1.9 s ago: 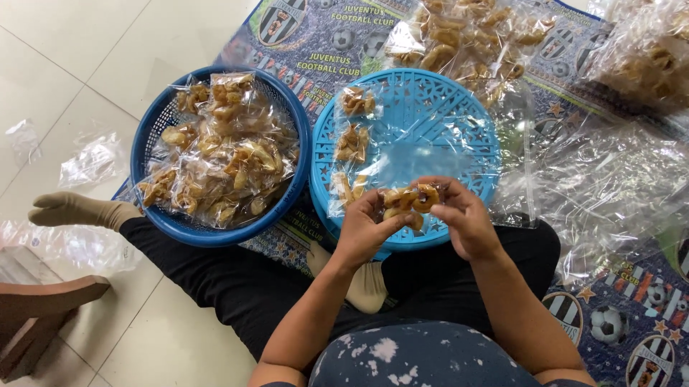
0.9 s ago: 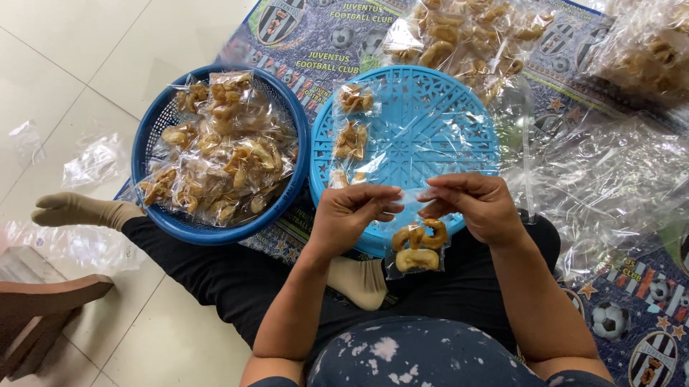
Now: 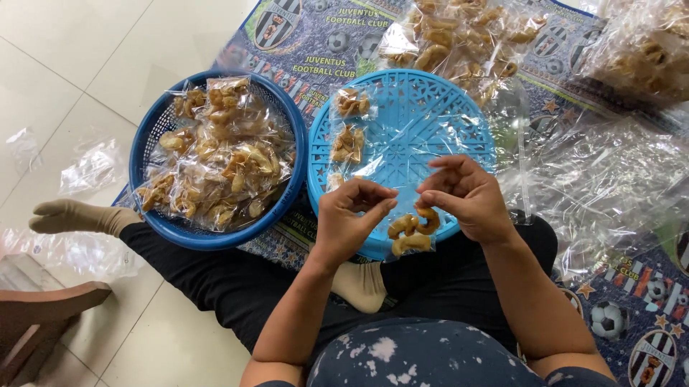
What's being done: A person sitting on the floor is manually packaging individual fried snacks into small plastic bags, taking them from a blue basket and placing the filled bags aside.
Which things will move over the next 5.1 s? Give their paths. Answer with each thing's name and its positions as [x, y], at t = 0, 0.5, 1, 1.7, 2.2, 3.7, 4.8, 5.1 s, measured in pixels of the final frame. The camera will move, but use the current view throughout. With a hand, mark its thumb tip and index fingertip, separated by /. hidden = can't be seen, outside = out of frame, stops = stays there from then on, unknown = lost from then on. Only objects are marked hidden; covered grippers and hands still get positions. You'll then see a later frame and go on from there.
small clear packet of ring-shaped fried snacks: [412, 229] [408, 223] [404, 204] [393, 205] [390, 198] [588, 163] [533, 162] [532, 161]
left hand: [395, 201]/[389, 190] [403, 208]/[402, 191] [406, 209]/[403, 177] [392, 195]/[388, 175] [384, 201]/[381, 165] [376, 213]/[365, 188] [411, 217]/[404, 188] [419, 221]/[414, 196]
right hand: [424, 200]/[430, 161] [420, 200]/[418, 187] [427, 192]/[428, 180] [420, 206]/[407, 212] [416, 212]/[399, 203] [585, 174]/[599, 161] [543, 166]/[533, 155] [531, 168]/[535, 160]

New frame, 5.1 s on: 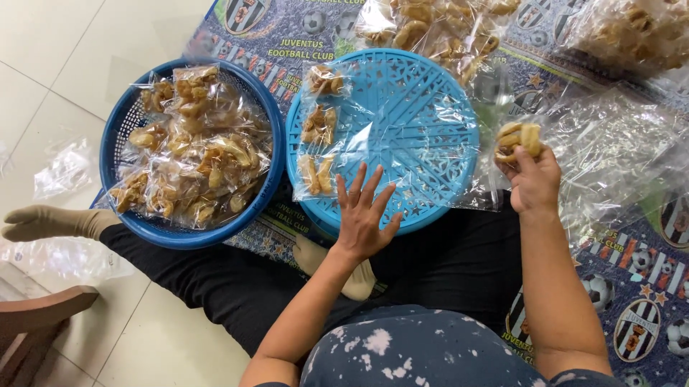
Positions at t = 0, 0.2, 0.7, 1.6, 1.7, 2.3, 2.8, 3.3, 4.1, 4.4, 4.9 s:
small clear packet of ring-shaped fried snacks: [518, 141] [502, 141] [476, 155] [453, 152] [439, 152] [368, 174] [355, 188] [358, 191] [351, 198] [352, 203] [356, 206]
large clear plastic bag holding snack packets: [403, 137] [398, 137] [381, 140] [374, 149] [375, 152] [393, 179] [395, 184] stops
left hand: [404, 210]/[396, 185] [398, 211]/[395, 186] [426, 218]/[417, 191] [444, 176]/[445, 170] [462, 175]/[457, 175] [491, 215]/[483, 223] [432, 216]/[427, 197] [353, 229]/[326, 183] [354, 222]/[326, 181] [355, 221]/[327, 181] [363, 227]/[348, 188]
right hand: [517, 148]/[521, 139] [510, 143]/[514, 137] [492, 155]/[482, 141] [466, 158]/[461, 145] [457, 156]/[451, 148] [373, 180]/[381, 174] [370, 178]/[376, 190] [373, 178]/[374, 175] [364, 188]/[361, 165] [362, 187]/[358, 177] [360, 186]/[362, 176]

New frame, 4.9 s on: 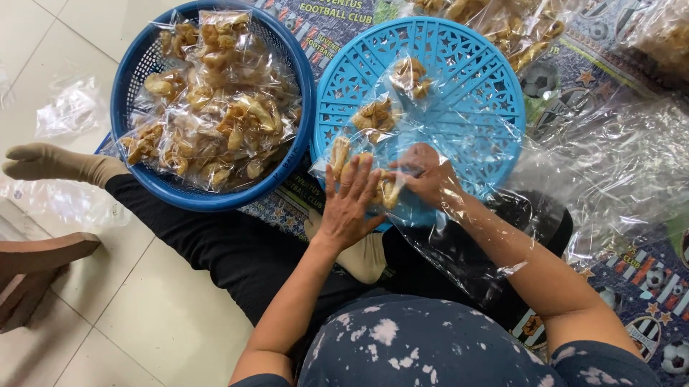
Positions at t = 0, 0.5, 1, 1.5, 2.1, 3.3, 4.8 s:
small clear packet of ring-shaped fried snacks: [385, 189] [387, 182] hidden hidden [397, 162] stops
small clear packet of folded golden snacks: [245, 116] [245, 116] [245, 116] [245, 116] [244, 115] [395, 180] [409, 190]
large clear plastic bag holding snack packets: [428, 172] [435, 156] [442, 125] stops
left hand: [388, 211]/[382, 170] [406, 197]/[399, 164] [439, 194]/[417, 142] [427, 187]/[415, 150] [257, 112]/[199, 94] [392, 198]/[373, 155] [394, 180]/[393, 172]
right hand: [390, 169]/[392, 158] [436, 178]/[429, 151] [531, 179]/[548, 152] [514, 172]/[525, 155] [383, 194]/[383, 180] [412, 194]/[419, 172] [443, 176]/[452, 169]

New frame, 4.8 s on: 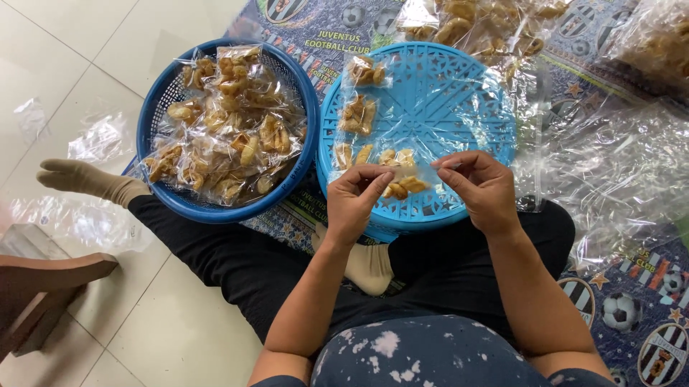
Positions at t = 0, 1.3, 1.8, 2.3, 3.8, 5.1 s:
small clear packet of folded golden snacks: [406, 185] [402, 167] [403, 164] [405, 168] [418, 162] [558, 130]
left hand: [391, 174]/[390, 168] [390, 154]/[389, 156] [390, 201]/[391, 201] [386, 189]/[385, 188] [415, 162]/[413, 161] [427, 145]/[409, 140]
right hand: [436, 170]/[444, 163] [446, 147]/[445, 148] [426, 197]/[427, 200] [429, 188]/[433, 189] [459, 151]/[450, 147] [564, 127]/[556, 118]

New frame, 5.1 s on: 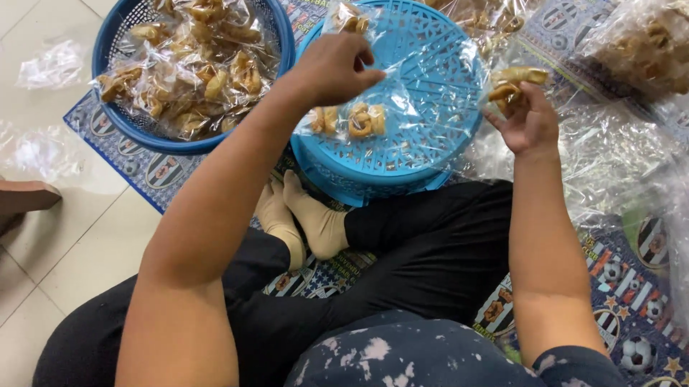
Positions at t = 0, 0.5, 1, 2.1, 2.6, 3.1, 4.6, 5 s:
small clear packet of folded golden snacks: [516, 85] [473, 94] [418, 105] hidden [365, 89] [366, 95] [347, 65] [347, 65]
large clear plastic bag holding snack packets: [404, 86] [390, 107] [377, 128] [380, 112] [378, 129] [384, 136] [391, 88] [383, 81]

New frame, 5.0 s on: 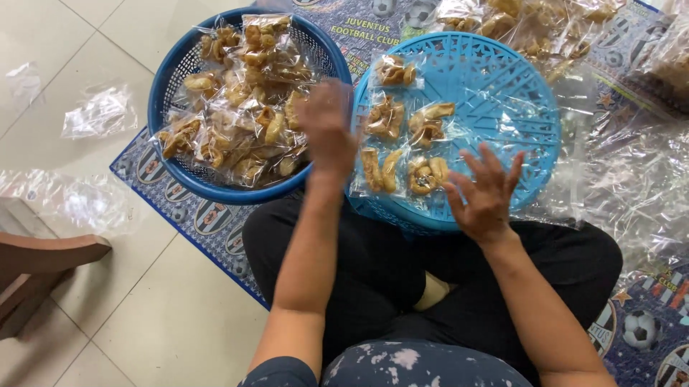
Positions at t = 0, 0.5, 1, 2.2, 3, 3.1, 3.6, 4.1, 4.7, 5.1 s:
small clear packet of curved fried snacks: [270, 126] [270, 126] [281, 107] [456, 190] [450, 193] [450, 197] [434, 198] [430, 205] [425, 194] [428, 191]
left hand: [360, 110]/[348, 92] [263, 154]/[245, 103] [267, 97]/[269, 85] [453, 192]/[449, 168] [452, 194]/[449, 164] [451, 189]/[450, 163] [434, 166]/[441, 157] [419, 171]/[434, 160] [433, 166]/[430, 160] [438, 172]/[432, 140]
right hand: [447, 181]/[451, 172] [440, 184]/[445, 174] [441, 183]/[446, 174] [477, 170]/[482, 168] [469, 179]/[470, 167] [471, 178]/[469, 172] [464, 172]/[465, 166] [466, 171]/[462, 164] [468, 173]/[456, 163] [457, 173]/[460, 163]

